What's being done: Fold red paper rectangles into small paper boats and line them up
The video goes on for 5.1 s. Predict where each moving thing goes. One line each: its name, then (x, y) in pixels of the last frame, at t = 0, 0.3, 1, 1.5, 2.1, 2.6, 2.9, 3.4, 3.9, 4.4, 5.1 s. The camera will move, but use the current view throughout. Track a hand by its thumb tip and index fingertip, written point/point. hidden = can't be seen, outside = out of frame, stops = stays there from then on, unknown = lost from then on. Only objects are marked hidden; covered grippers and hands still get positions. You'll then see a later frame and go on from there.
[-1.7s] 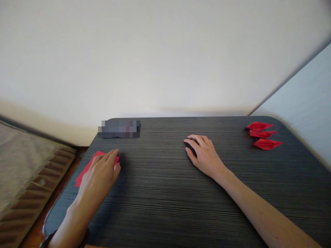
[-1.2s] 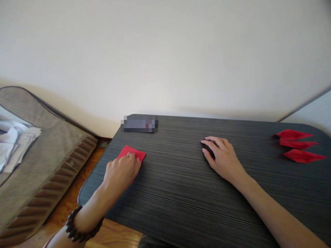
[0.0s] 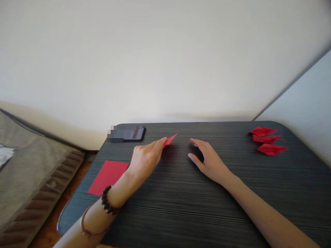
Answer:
red paper sheet: (169, 141) (189, 153) (192, 161) (188, 157) (188, 158) (187, 158) (187, 159) (188, 159) (188, 158) (190, 161) (192, 169)
left hand: (163, 146)/(168, 139) (184, 144)/(186, 147) (187, 157)/(189, 156) (180, 148)/(182, 148) (182, 152)/(186, 150) (182, 152)/(187, 151) (182, 153)/(187, 150) (183, 154)/(187, 150) (183, 155)/(187, 152) (186, 156)/(186, 155) (190, 164)/(190, 164)
right hand: (191, 156)/(190, 141) (195, 152)/(199, 134) (199, 160)/(194, 161) (203, 161)/(193, 153) (201, 157)/(192, 147) (196, 162)/(194, 152) (197, 162)/(194, 153) (197, 163)/(195, 152) (197, 163)/(194, 152) (194, 161)/(194, 160) (192, 165)/(193, 166)

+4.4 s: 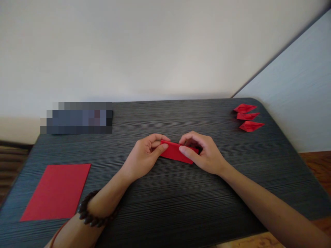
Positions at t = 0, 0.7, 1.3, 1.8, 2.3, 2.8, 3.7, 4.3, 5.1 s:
red paper sheet: (176, 153) (180, 163) (180, 164) (180, 165) (182, 167) (182, 167) (182, 167) (172, 160) (171, 152)
left hand: (171, 145)/(170, 142) (175, 153)/(175, 152) (176, 154)/(175, 152) (175, 151)/(175, 155) (174, 150)/(174, 157) (173, 154)/(175, 158) (174, 151)/(174, 158) (165, 143)/(164, 147) (163, 139)/(163, 144)
right hand: (180, 150)/(180, 147) (178, 154)/(179, 155) (178, 154)/(179, 156) (177, 155)/(179, 156) (176, 155)/(178, 156) (177, 153)/(178, 155) (176, 154)/(177, 156) (179, 154)/(184, 160) (181, 149)/(181, 150)

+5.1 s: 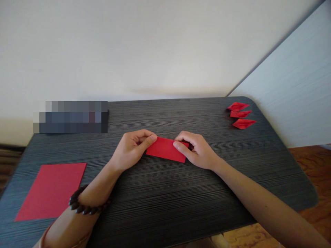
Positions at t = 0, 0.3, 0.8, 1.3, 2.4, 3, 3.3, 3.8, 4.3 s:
red paper sheet: (166, 149) (169, 158) (174, 157) (179, 153) (165, 148) (167, 145) (170, 150) (168, 147) (169, 150)
left hand: (158, 137)/(158, 142) (165, 146)/(165, 147) (160, 149)/(161, 151) (152, 143)/(152, 145) (161, 145)/(162, 146) (161, 148)/(169, 142) (165, 153)/(170, 147) (162, 151)/(168, 142) (163, 154)/(170, 145)
right hand: (175, 146)/(176, 147) (175, 152)/(177, 156) (179, 151)/(181, 157) (182, 146)/(187, 153) (176, 144)/(175, 142) (177, 145)/(169, 138) (182, 152)/(173, 146) (180, 147)/(173, 139) (178, 144)/(175, 144)

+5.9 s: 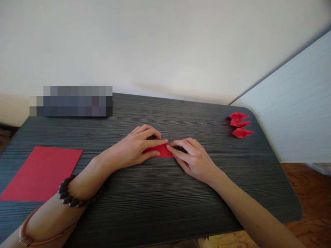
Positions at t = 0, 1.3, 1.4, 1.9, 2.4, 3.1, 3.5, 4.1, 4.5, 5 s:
red paper sheet: (163, 150) (164, 150) (164, 150) (164, 151) (165, 150) (167, 149) (168, 150) (168, 150) (166, 148) (169, 143)
left hand: (159, 153)/(169, 143) (159, 151)/(170, 142) (159, 151)/(170, 141) (159, 151)/(170, 141) (160, 152)/(170, 144) (165, 148)/(168, 144) (166, 148)/(168, 144) (165, 148)/(168, 143) (159, 146)/(167, 140) (162, 149)/(163, 143)
right hand: (177, 156)/(166, 148) (176, 155)/(166, 148) (176, 156)/(166, 148) (176, 156)/(167, 148) (177, 154)/(168, 150) (178, 154)/(172, 152) (184, 157)/(183, 161) (183, 156)/(178, 157) (168, 161)/(170, 141) (172, 160)/(171, 149)

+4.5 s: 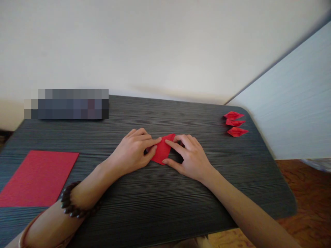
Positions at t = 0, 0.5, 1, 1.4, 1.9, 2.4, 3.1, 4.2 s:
red paper sheet: (162, 149) (165, 144) (165, 142) (165, 141) stops
left hand: (156, 147)/(164, 141) (159, 150)/(159, 144) (161, 151)/(160, 146) (162, 152)/(163, 145) (162, 150)/(162, 148) (163, 152)/(166, 148) (161, 153)/(165, 150) (159, 156)/(168, 147)
right hand: (164, 162)/(166, 142) (168, 161)/(167, 149) (168, 159)/(167, 151) (169, 156)/(168, 155) (171, 152)/(169, 150) (174, 144)/(174, 146) (177, 146)/(174, 145) (170, 143)/(177, 143)

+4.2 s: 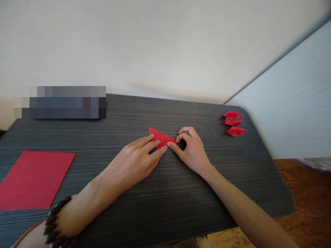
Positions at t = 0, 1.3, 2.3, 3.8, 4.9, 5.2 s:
left hand: (159, 157)/(168, 148) (159, 157)/(165, 150) (160, 155)/(164, 151) (159, 158)/(164, 154) stops
right hand: (170, 143)/(176, 143) (172, 141)/(177, 143) (174, 145)/(175, 139) stops

